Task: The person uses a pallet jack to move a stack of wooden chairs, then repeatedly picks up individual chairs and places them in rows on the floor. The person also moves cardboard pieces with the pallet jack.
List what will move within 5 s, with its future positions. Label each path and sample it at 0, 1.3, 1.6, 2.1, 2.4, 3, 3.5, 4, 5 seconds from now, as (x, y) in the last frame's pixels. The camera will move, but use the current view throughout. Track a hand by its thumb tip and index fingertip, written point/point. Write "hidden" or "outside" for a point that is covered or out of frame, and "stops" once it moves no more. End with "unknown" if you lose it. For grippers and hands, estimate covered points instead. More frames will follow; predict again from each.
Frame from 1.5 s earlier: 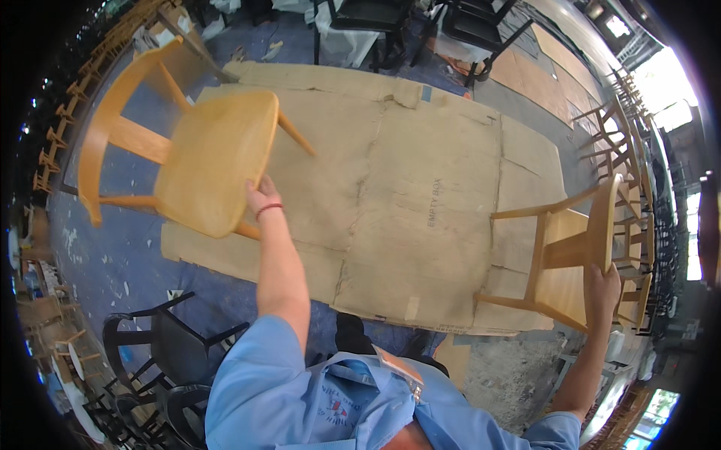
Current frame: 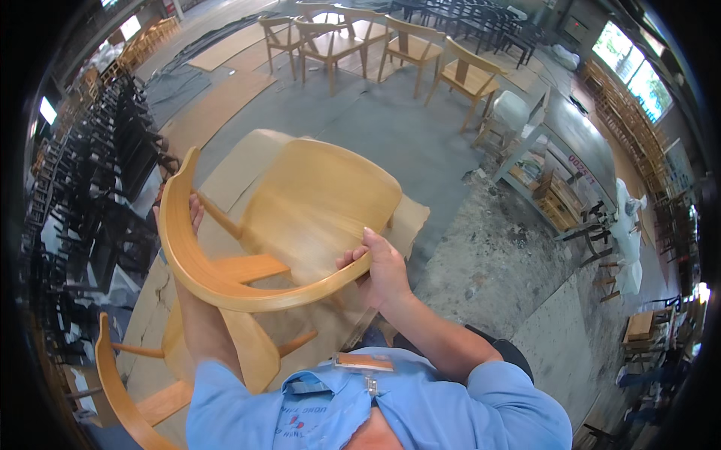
light wooden chair with curved back: (291, 231) (394, 111) (403, 80) (394, 49) (381, 45) (372, 56) (374, 58) (377, 53) hidden
left hand: (153, 209)/(181, 192) (318, 69)/(327, 82) (363, 16)/(365, 31) (356, 2)/(361, 12) (345, 13)/(352, 19) (343, 42)/(339, 44) (341, 42)/(337, 43) (372, 54)/(366, 61) (458, 211)/(457, 216)
right hand: (367, 232)/(362, 245) (452, 82)/(454, 85) (456, 78)/(457, 80) (445, 56)/(444, 57) (422, 47)/(422, 48) (405, 63)/(403, 66) (403, 62)/(401, 65) (396, 57)/(394, 59) (392, 128)/(394, 130)

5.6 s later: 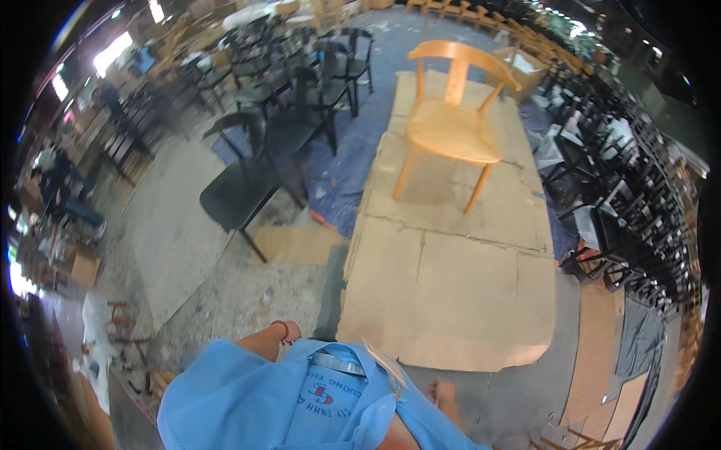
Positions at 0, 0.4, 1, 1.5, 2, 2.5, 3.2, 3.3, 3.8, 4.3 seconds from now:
light wooden chair with curved back: (453, 121) (453, 121) (457, 126) (463, 136) (460, 224) (463, 233) (406, 334) (405, 349) outside outside
left hand: (299, 339)/(300, 338) (387, 226)/(381, 232) (423, 138)/(424, 146) (452, 173)/(451, 177) (424, 303)/(424, 297) (383, 122)/(387, 131) (527, 259)/(515, 280) (539, 303)/(522, 316) outside outside
right hand: (438, 375)/(431, 381) (412, 376)/(410, 381) (380, 350)/(370, 354) (391, 342)/(379, 346) (450, 332)/(436, 331) (455, 307)/(449, 309) (336, 381)/(331, 375) (332, 389)/(328, 381) outside outside

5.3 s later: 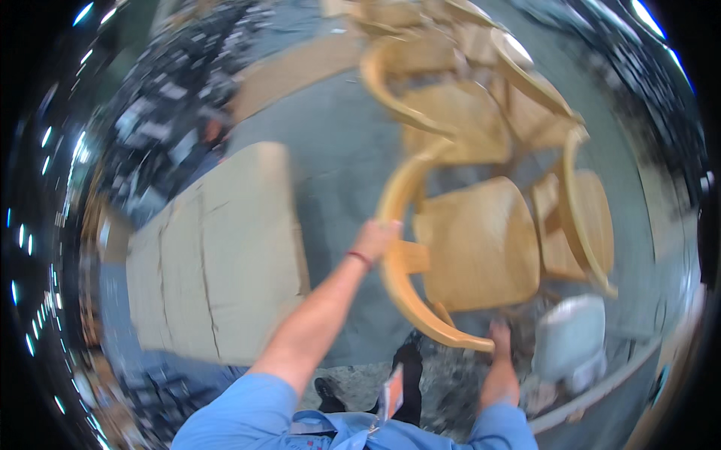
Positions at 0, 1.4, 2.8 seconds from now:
left hand: (401, 229)/(402, 234) (192, 417)/(196, 415) (135, 367)/(138, 367)
right hand: (489, 321)/(491, 319) (224, 331)/(225, 332) (129, 312)/(132, 311)

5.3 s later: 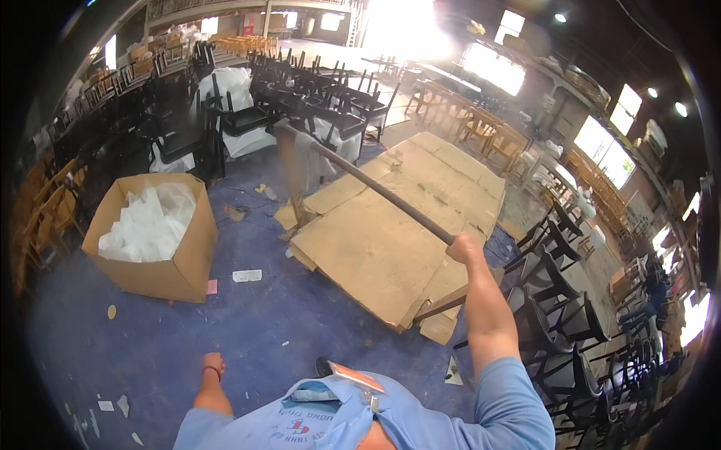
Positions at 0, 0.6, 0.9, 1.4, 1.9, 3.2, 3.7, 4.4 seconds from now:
cardboard-covered platform cart with metal handle: (400, 219) (335, 267) (254, 291) (186, 385) (140, 438) hidden hidden hidden
left hand: (223, 352)/(228, 353) (254, 342)/(258, 336) (236, 274)/(242, 264) (174, 382)/(177, 378) (115, 428)/(115, 419) unknown
right hand: (454, 249)/(452, 245) (362, 306)/(364, 296) (314, 367)/(322, 356) outside outside unknown

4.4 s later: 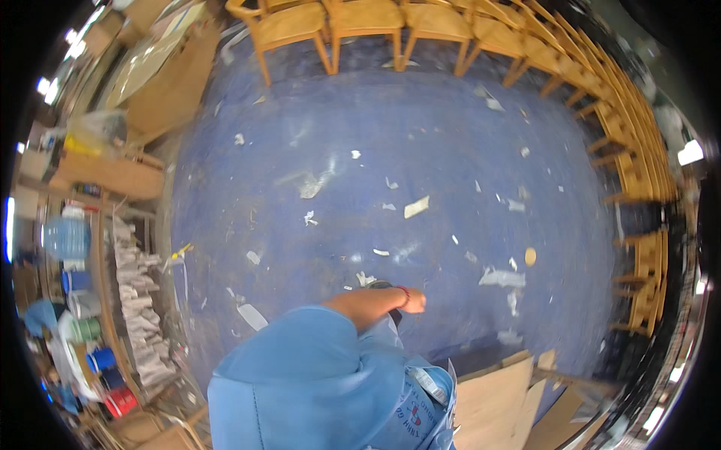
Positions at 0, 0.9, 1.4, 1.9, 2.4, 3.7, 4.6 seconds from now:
cardboard-covered platform cart with metal handle: (501, 405) (558, 307) (558, 198) (510, 128) (397, 30) (198, 60) (191, 19)
left hand: (418, 308)/(414, 307) (476, 138)/(474, 141) (424, 77)/(424, 81) (378, 49)/(379, 55) outside outside (180, 29)/(181, 31)
right hand: outside (555, 350)/(553, 352) (579, 213)/(573, 212) (521, 96)/(516, 104) (348, 25)/(354, 38) (130, 112)/(129, 130) (190, 22)/(188, 36)

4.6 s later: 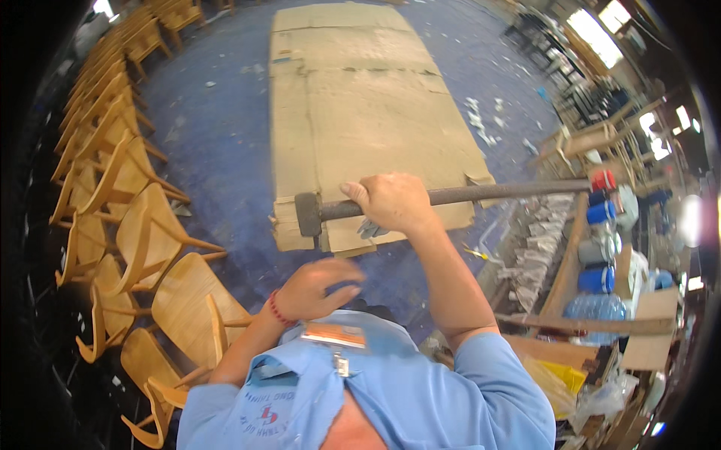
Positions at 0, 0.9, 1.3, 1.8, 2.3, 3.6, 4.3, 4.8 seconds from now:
cardboard-covered platform cart with metal handle: (366, 118) (460, 168) (406, 109) stops
light wooden chair with curved back: (197, 317) (197, 317) (197, 317) (197, 317) (201, 322) (328, 182) (492, 155) (512, 165)
left hand: (353, 282)/(355, 268) (361, 296)/(360, 287) (319, 312)/(314, 303) (229, 349)/(229, 345) (153, 381)/(156, 380) (192, 143)/(188, 156) (449, 136)/(440, 145) (477, 142)/(477, 149)
right hand: (353, 183)/(365, 194) (513, 280)/(521, 283) (558, 254)/(567, 239) unknown

